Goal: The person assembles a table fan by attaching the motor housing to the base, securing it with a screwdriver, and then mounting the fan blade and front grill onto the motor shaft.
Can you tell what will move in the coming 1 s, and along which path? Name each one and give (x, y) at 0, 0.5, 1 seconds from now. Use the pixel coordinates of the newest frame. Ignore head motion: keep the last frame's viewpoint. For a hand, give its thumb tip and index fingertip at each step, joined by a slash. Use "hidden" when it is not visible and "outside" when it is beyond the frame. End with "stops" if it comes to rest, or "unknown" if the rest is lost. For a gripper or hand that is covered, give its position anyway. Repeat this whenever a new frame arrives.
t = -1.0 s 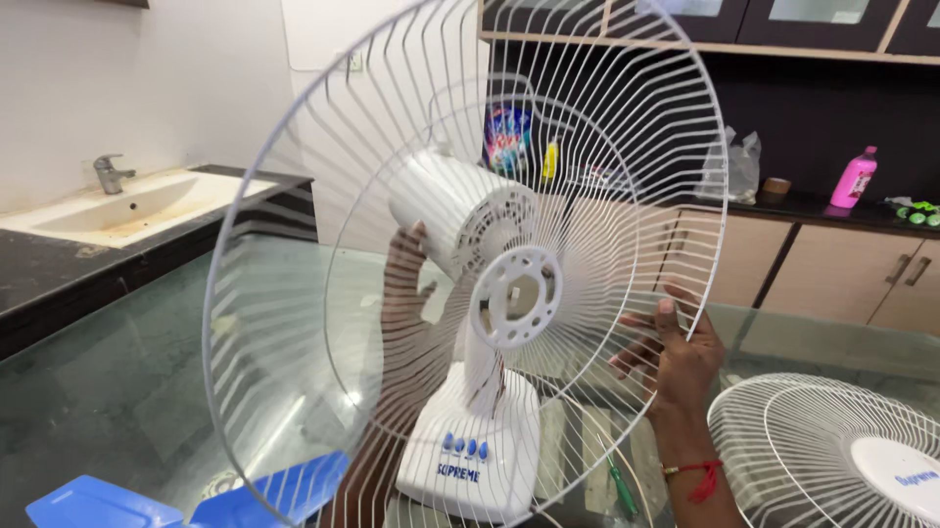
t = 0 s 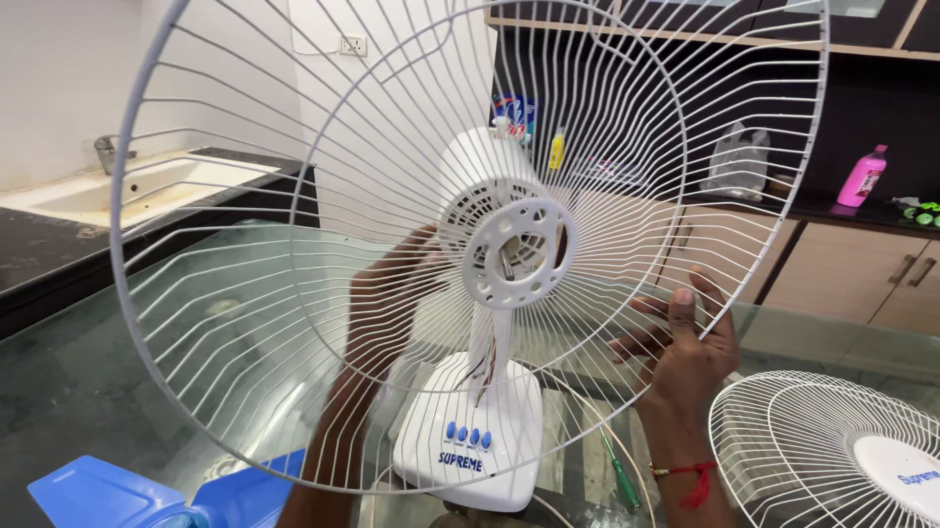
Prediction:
white wire rear fan grill: (492, 227) (512, 241) (525, 228)
left hand: (439, 260)/(432, 222) (412, 340)/(414, 305) (485, 357)/(488, 323)
right hand: (685, 290)/(688, 268) (710, 284)/(711, 265) (717, 287)/(715, 270)

